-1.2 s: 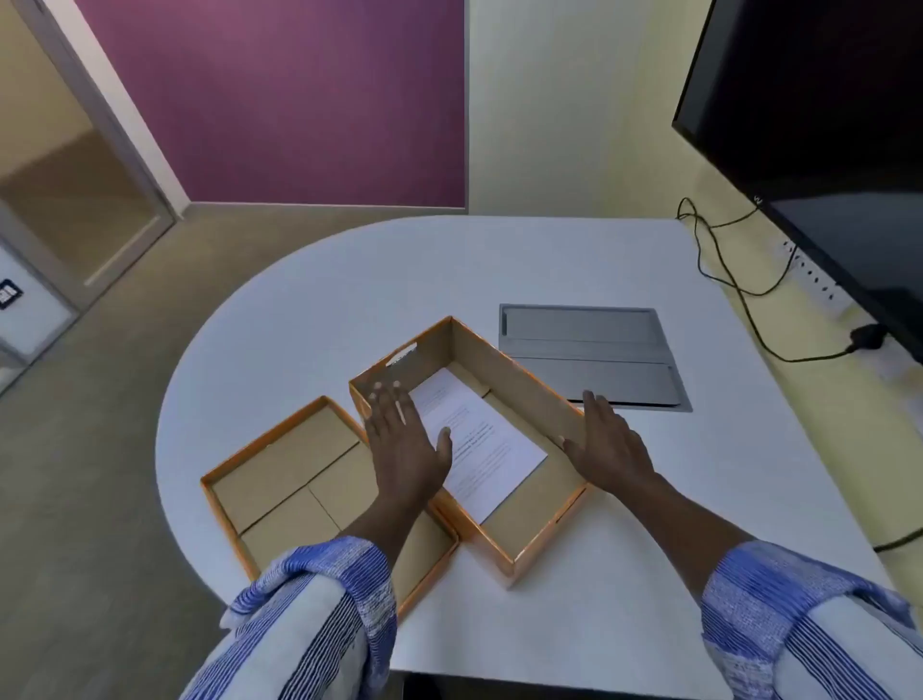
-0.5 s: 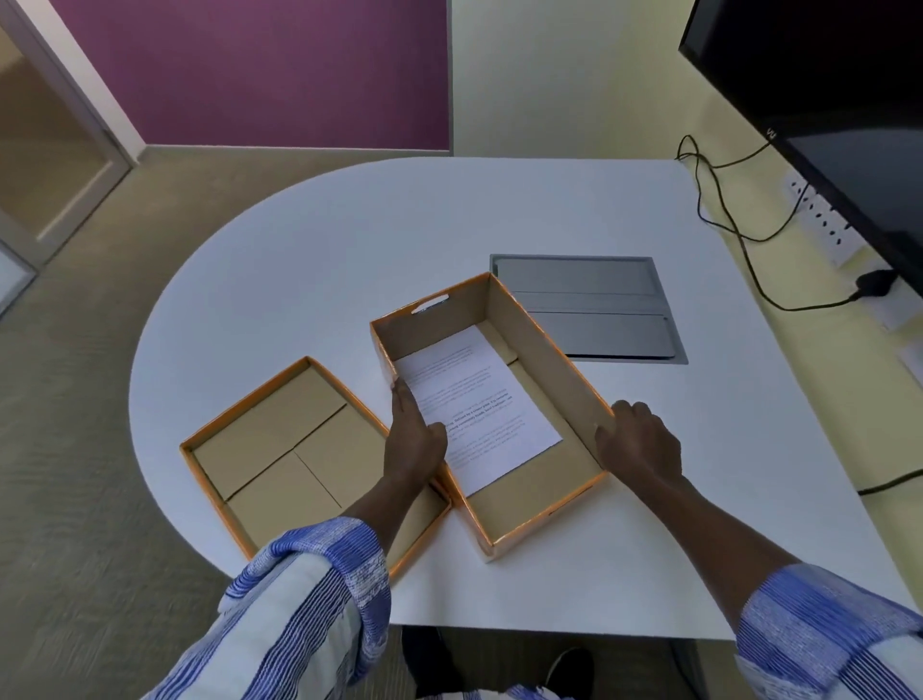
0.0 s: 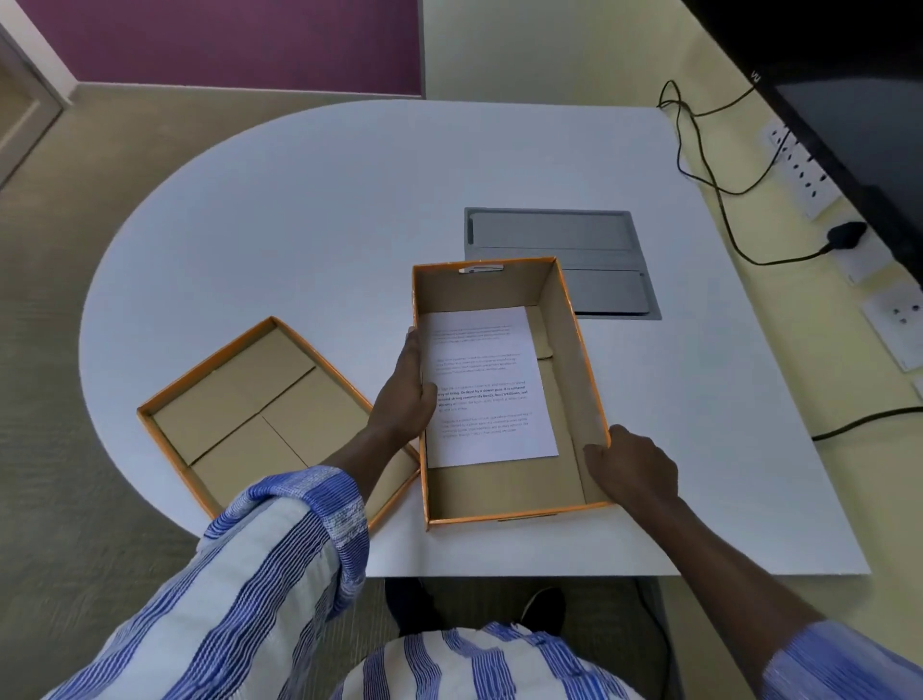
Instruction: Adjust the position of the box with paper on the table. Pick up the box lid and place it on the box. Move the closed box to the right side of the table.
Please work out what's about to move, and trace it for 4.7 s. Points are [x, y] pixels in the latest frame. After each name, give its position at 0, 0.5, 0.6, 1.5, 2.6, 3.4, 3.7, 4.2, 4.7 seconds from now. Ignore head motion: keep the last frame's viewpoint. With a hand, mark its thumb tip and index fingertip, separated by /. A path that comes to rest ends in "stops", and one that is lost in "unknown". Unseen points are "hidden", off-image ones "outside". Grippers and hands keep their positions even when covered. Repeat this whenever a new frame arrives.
orange cardboard box with paper inside: [505, 390] [530, 416] stops
orange box lid: [277, 430] [277, 430] [277, 430] [259, 425] [437, 333] [518, 374] [519, 395] stops
left hand: [435, 376]/[417, 323] [378, 379]/[336, 347] [344, 396]/[301, 368] [193, 442]/[192, 451] [363, 347]/[369, 369] [457, 394]/[417, 402] [468, 428]/[418, 425] [476, 437]/[410, 407] [481, 363]/[424, 326]
right hand: [599, 447]/[613, 461] [474, 390]/[504, 345] [410, 389]/[434, 341] [298, 438]/[322, 406] [529, 307]/[506, 311] [589, 406]/[594, 399] [596, 438]/[604, 424] [586, 436]/[617, 403] [545, 353]/[579, 314]

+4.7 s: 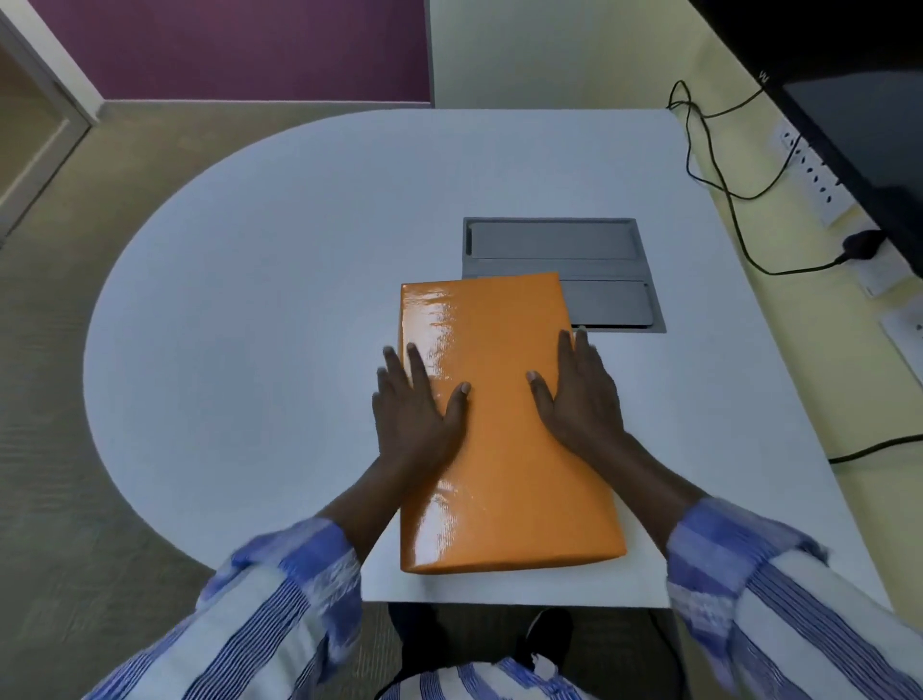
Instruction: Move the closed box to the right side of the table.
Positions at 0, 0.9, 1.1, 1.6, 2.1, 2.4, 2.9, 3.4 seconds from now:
orange cardboard box with paper inside: [500, 426] [483, 420] [482, 421] [610, 424] [769, 443] [803, 442] [850, 447] [836, 449]
orange box lid: [500, 416] [491, 416] [489, 418] [601, 418] [753, 436] [791, 435] [848, 439] [847, 442]
left hand: [464, 384]/[409, 345] [396, 357]/[421, 376] [395, 365]/[440, 383] [497, 360]/[540, 375] [642, 370]/[675, 386] [657, 369]/[688, 385] [720, 374]/[715, 392] [673, 389]/[647, 388]
right hand: [532, 373]/[569, 332] [572, 359]/[574, 381] [581, 361]/[568, 392] [690, 354]/[663, 381] [836, 383]/[818, 431] [729, 414]/[753, 368] [755, 435]/[773, 388] [670, 428]/[686, 379]

